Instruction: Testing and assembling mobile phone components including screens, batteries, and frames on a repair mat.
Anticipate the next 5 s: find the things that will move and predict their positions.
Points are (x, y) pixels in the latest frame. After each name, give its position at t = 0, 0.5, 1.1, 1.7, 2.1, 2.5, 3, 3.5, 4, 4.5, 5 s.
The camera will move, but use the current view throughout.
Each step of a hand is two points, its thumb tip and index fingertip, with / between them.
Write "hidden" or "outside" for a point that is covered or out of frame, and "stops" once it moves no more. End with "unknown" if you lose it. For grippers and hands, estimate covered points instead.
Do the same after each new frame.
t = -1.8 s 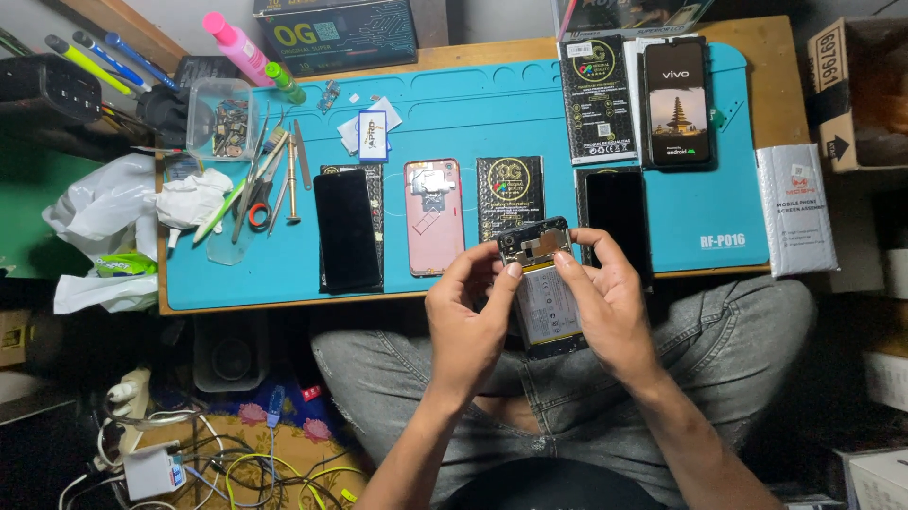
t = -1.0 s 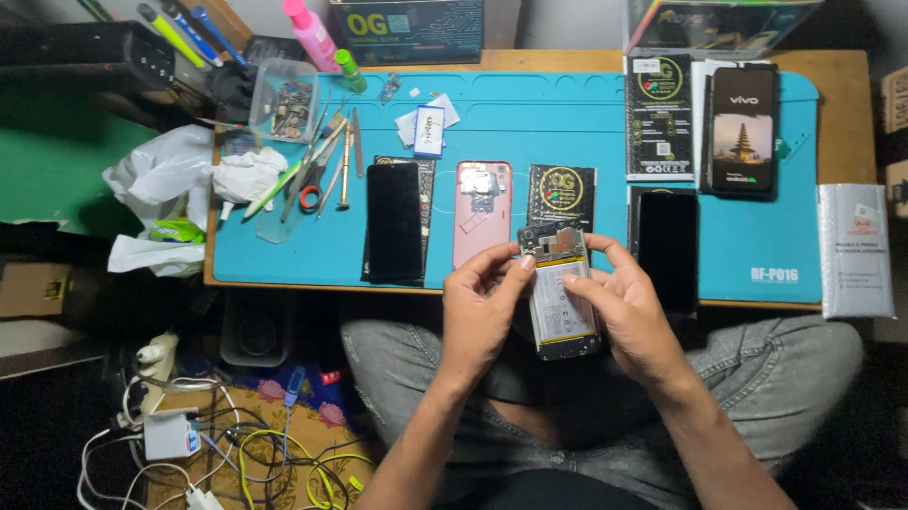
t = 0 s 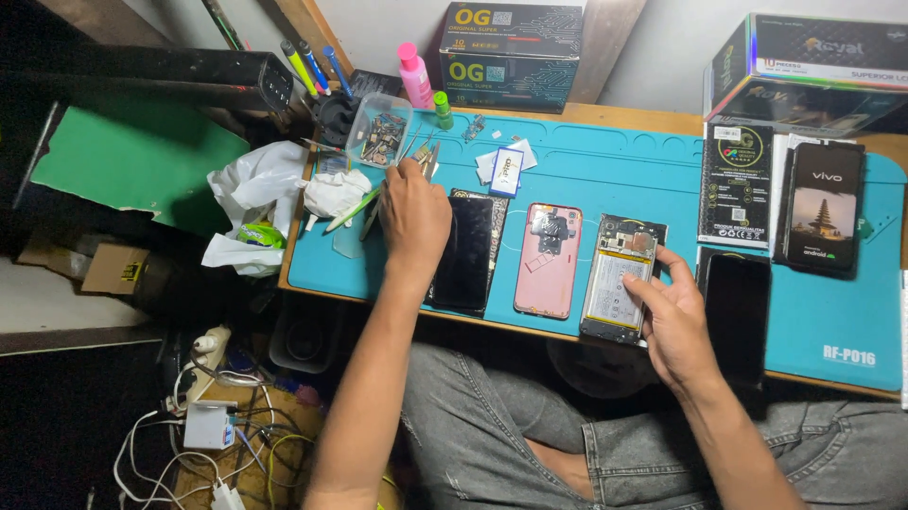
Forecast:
opened phone with exposed white battery: (623, 279) (623, 281) (655, 283) (669, 317) (666, 314) (663, 311) (658, 319) (671, 326) (675, 323) (673, 325) (683, 335)
small metal precision screwdriver: (430, 162) (428, 160) (476, 201) (536, 252) (546, 259) (528, 250) (593, 325) (638, 343) (644, 357) (644, 357) (635, 356)
left hand: (424, 190)/(418, 174) (431, 176)/(426, 179) (531, 241)/(541, 247) (532, 266)/(531, 251) (544, 272)/(543, 255) (532, 258)/(530, 244) (596, 330)/(600, 314) (642, 358)/(641, 337) (644, 368)/(657, 350) (644, 369)/(655, 351) (648, 361)/(658, 342)
right hand: (631, 277)/(648, 243) (631, 279)/(651, 245) (671, 282)/(690, 246) (688, 320)/(704, 280) (684, 316)/(697, 276) (683, 313)/(697, 273) (659, 327)/(671, 286) (658, 331)/(656, 327) (688, 345)/(676, 332) (686, 344)/(673, 333) (718, 326)/(702, 295)

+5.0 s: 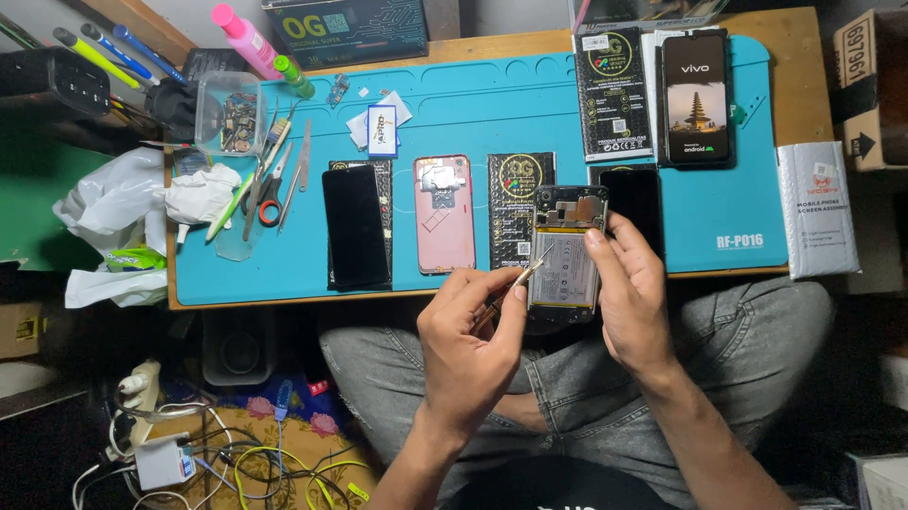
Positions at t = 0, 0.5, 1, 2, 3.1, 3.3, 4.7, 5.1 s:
opened phone with exposed white battery: (566, 256) (565, 265) (567, 256) (577, 236) (580, 209) (581, 211) (590, 221) (579, 227)
small metal precision screwdriver: (508, 292) (505, 269) (529, 279) (548, 244) (554, 218) (549, 232) (555, 253) (552, 263)
left hand: (519, 295)/(526, 272) (513, 266)/(520, 251) (528, 289)/(533, 266) (548, 251)/(548, 242) (562, 223)/(556, 213) (574, 227)/(550, 195) (555, 269)/(558, 249) (554, 276)/(559, 260)
right hand: (593, 240)/(577, 211) (584, 240)/(578, 227) (577, 249)/(580, 228) (591, 223)/(588, 212) (597, 202)/(591, 192) (597, 202)/(593, 190) (579, 245)/(575, 236) (595, 235)/(579, 231)

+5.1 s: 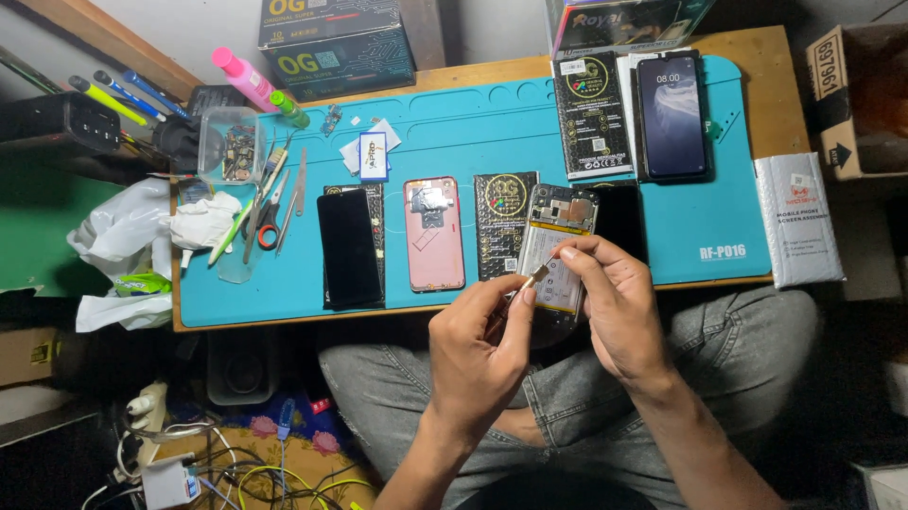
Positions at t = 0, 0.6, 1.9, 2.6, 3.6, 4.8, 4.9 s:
opened phone with exposed white battery: (555, 251) (555, 252) (552, 253) (550, 255) (549, 260) (545, 289) (545, 289)
small metal precision screwdriver: (524, 288) (525, 290) (505, 258) (494, 274) (505, 259) (483, 286) (482, 286)
left hand: (525, 300)/(531, 285) (529, 300)/(530, 287) (498, 269)/(507, 263) (503, 276)/(501, 253) (496, 268)/(502, 273) (518, 280)/(518, 272) (516, 279)/(518, 271)
right hand: (570, 259)/(555, 255) (572, 260)/(556, 258) (556, 265)/(568, 222) (557, 265)/(566, 222) (557, 269)/(565, 225) (563, 265)/(556, 240) (562, 272)/(557, 242)

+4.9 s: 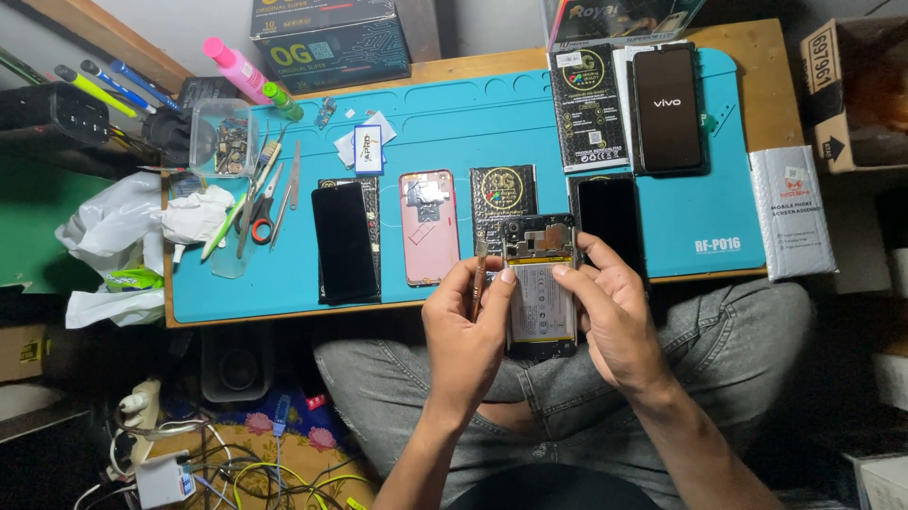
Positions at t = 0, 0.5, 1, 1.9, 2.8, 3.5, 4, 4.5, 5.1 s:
opened phone with exposed white battery: (541, 283) (554, 247) (499, 233) (511, 235) (510, 229) (507, 224) (499, 229) (493, 212) (493, 212)
small metal precision screwdriver: (478, 280) (465, 280) (455, 292) (443, 215) (488, 174) (394, 192) (347, 264) (279, 247) (291, 257)
left hand: (512, 273)/(514, 265) (488, 272)/(487, 251) (470, 295)/(466, 275) (451, 220)/(448, 199) (463, 188)/(466, 182) (397, 209)/(405, 190) (349, 274)/(343, 259) (283, 261)/(274, 245) (440, 273)/(435, 255)
right hand: (558, 266)/(553, 237) (555, 240)/(568, 197) (498, 233)/(517, 202) (516, 230)/(533, 194) (514, 222)/(531, 189) (515, 219)/(531, 182) (507, 228)/(524, 188) (496, 254)/(518, 204) (557, 238)/(566, 202)

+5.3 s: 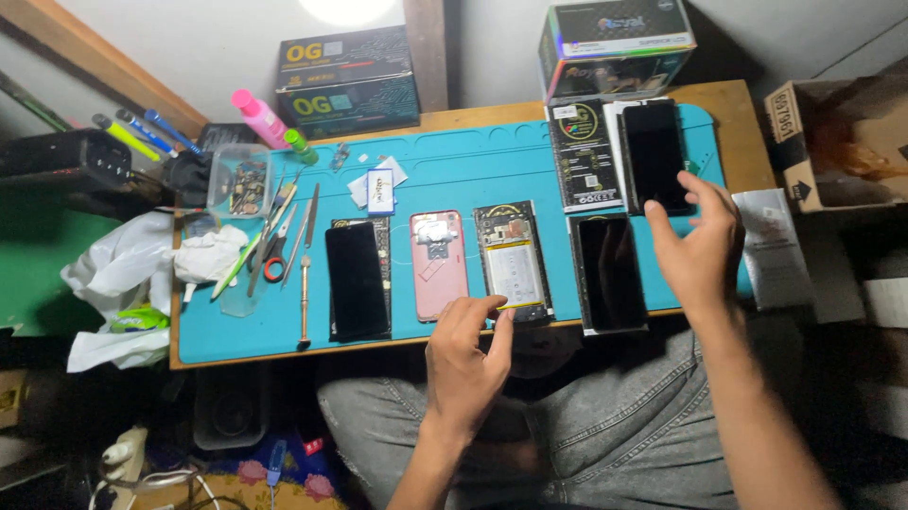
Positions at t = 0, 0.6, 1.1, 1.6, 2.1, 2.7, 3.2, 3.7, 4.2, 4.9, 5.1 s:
black Vivo phone with working screen: (655, 156) (636, 149) (632, 148) (634, 144) (564, 246) (519, 306) (525, 309) (524, 311) (532, 310) (533, 310) (530, 303)
left hand: (507, 317)/(504, 301) (580, 293)/(577, 278) (585, 291)/(583, 278) (586, 286)/(586, 274) (616, 306)/(553, 217) (486, 320)/(562, 272) (486, 322)/(556, 300) (490, 327)/(569, 291) (500, 321)/(572, 296) (541, 342)/(532, 259) (564, 346)/(508, 253)
right hand: (654, 212)/(682, 178) (627, 172)/(673, 150) (622, 168)/(672, 150) (660, 146)/(670, 136) (589, 271)/(601, 251) (603, 282)/(589, 265) (572, 306)/(554, 277) (590, 295)/(596, 235) (567, 284)/(559, 241) (568, 315)/(553, 279) (560, 309)/(552, 284)

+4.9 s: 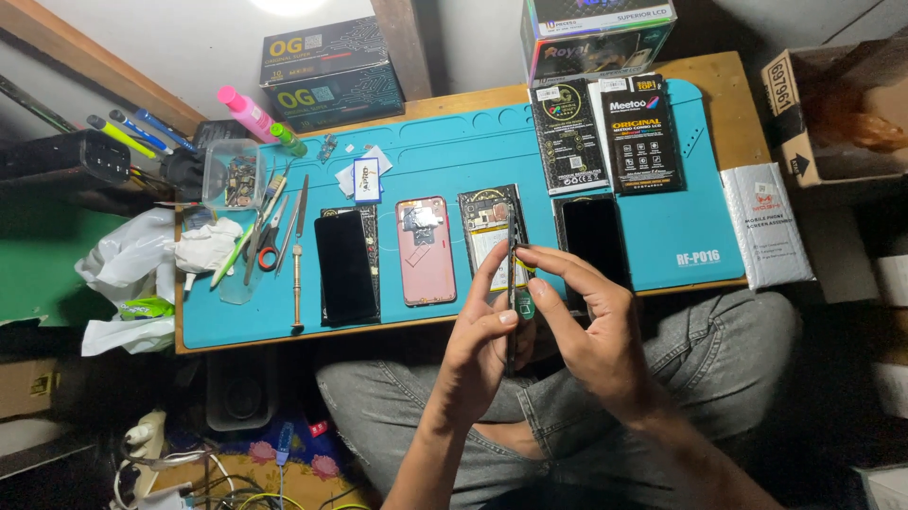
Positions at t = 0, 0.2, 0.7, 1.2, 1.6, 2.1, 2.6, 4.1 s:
black Vivo phone with working screen: (511, 290) (508, 284) (506, 278) (509, 278) (505, 266) (494, 222) (499, 206) (498, 199)
left hand: (510, 320)/(508, 241) (532, 323)/(484, 235) (546, 325)/(479, 228) (544, 323)/(480, 227) (541, 312)/(476, 219) (530, 256)/(460, 170) (533, 234)/(465, 156) (534, 226)/(464, 147)
right hand: (536, 293)/(522, 257) (532, 288)/(525, 264) (534, 294)/(540, 263) (534, 294)/(540, 263) (531, 282)/(535, 250) (522, 234)/(528, 204) (527, 215)/(531, 188) (527, 207)/(531, 181)

